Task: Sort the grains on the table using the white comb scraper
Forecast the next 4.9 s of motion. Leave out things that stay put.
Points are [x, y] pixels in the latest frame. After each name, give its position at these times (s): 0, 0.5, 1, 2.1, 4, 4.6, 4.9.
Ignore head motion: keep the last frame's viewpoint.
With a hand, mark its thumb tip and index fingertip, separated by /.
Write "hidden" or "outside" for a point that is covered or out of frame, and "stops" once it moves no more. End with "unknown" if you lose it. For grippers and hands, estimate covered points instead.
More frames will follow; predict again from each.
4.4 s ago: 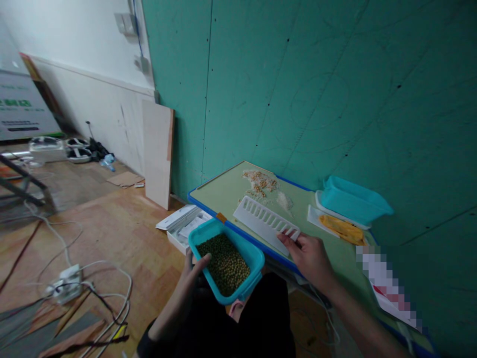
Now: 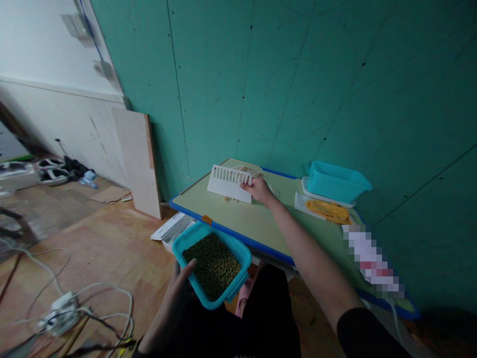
white comb scraper: [230, 184] [227, 188] [224, 190] [233, 189] [252, 217] [249, 217] [243, 212]
left hand: [197, 257]/[193, 248] [198, 255]/[192, 248] [197, 256]/[193, 247] [197, 254]/[189, 246] [199, 254]/[189, 248] [193, 252]/[183, 249] [190, 253]/[180, 248]
right hand: [238, 186]/[240, 188] [233, 188]/[240, 192] [230, 189]/[237, 193] [240, 189]/[245, 188] [264, 226]/[262, 229] [261, 226]/[258, 226] [255, 219]/[254, 225]

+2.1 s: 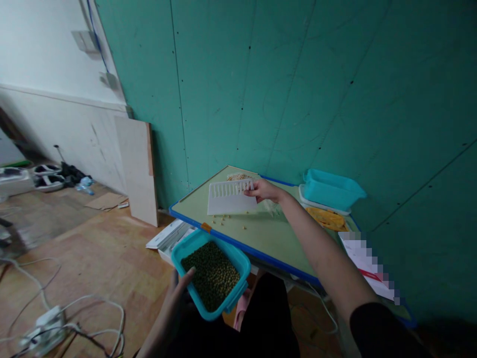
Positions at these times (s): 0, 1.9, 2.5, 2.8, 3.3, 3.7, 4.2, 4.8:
white comb scraper: [232, 197] [251, 224] [248, 225] [242, 220] [223, 222] [234, 243] [255, 234] [261, 212]
teal container of beans: [210, 272] [214, 272] [207, 269] [204, 268] [197, 265] [200, 266] [202, 266] [204, 269]
left hand: [196, 262]/[187, 255] [197, 262]/[187, 257] [191, 260]/[182, 257] [189, 262]/[178, 256] [181, 261]/[172, 256] [184, 261]/[175, 257] [186, 262]/[177, 256] [189, 262]/[180, 257]
right hand: [239, 196]/[244, 195] [262, 233]/[261, 236] [260, 234]/[257, 234] [253, 227]/[253, 232] [237, 231]/[236, 237] [252, 250]/[241, 247] [274, 250]/[266, 247] [271, 219]/[275, 226]

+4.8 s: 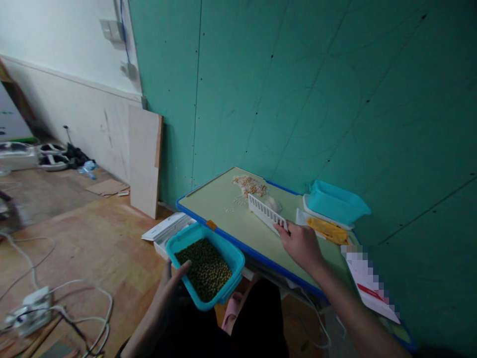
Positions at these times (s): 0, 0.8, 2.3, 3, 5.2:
white comb scraper: [267, 216] [246, 238] [245, 210] [270, 199] [252, 186]
right hand: [277, 224]/[279, 232] [267, 246]/[258, 245] [255, 225]/[252, 228] [276, 214]/[275, 220] [259, 190]/[260, 191]

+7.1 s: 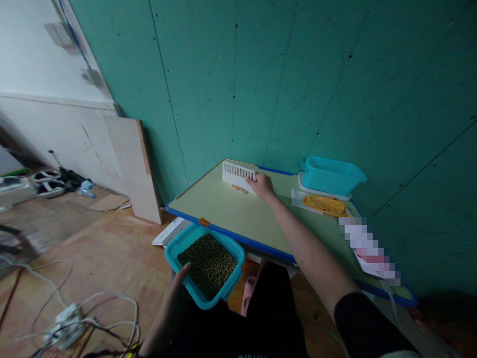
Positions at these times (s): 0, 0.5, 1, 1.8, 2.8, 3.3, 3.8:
white comb scraper: [238, 177] [239, 178] [236, 179] [232, 182] [232, 184] [228, 186] [225, 189]
small batch of yellow beans: [238, 188] [238, 190] [238, 191] [234, 197] [233, 200] [231, 203] [229, 207]
right hand: [247, 179]/[248, 181] [247, 179]/[249, 181] [246, 181]/[247, 184] [241, 182]/[242, 185] [239, 183]/[242, 186] [236, 186]/[239, 187] [232, 187]/[237, 190]

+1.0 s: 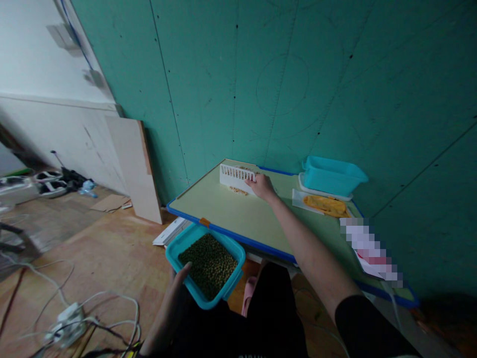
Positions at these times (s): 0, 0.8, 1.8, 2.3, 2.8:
white comb scraper: [237, 179] [233, 182] [232, 184] [229, 186] [225, 189]
small batch of yellow beans: [238, 191] [234, 197] [234, 200] [231, 203] [229, 207]
right hand: [246, 181]/[248, 184] [242, 182]/[243, 186] [240, 184]/[243, 186] [237, 186]/[240, 187] [232, 188]/[238, 190]

